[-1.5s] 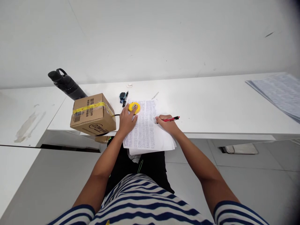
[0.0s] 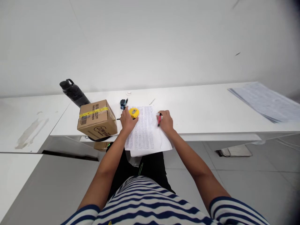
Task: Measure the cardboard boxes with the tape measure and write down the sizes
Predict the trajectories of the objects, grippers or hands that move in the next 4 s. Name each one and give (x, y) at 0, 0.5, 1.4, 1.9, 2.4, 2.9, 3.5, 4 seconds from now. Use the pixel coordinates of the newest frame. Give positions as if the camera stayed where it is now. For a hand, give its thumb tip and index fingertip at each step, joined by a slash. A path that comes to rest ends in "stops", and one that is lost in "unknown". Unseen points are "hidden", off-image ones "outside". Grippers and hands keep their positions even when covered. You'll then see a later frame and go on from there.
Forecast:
yellow tape measure: (134, 113) (141, 117) (110, 111) (111, 106) (110, 108) (103, 130) (91, 133) (93, 130)
red and black pen: (160, 119) hidden hidden hidden (131, 120) stops
left hand: (138, 118)/(128, 107) (142, 128)/(130, 114) (68, 125)/(72, 121) (76, 129)/(82, 119) (78, 126)/(82, 121) (78, 109)/(83, 105) (88, 109)/(94, 108) (88, 106)/(87, 103)
right hand: (158, 117)/(158, 115) (142, 119)/(143, 109) (110, 118)/(112, 99) (112, 110)/(110, 96) (110, 112)/(110, 97) (91, 139)/(92, 123) (76, 142)/(83, 127) (87, 138)/(85, 126)

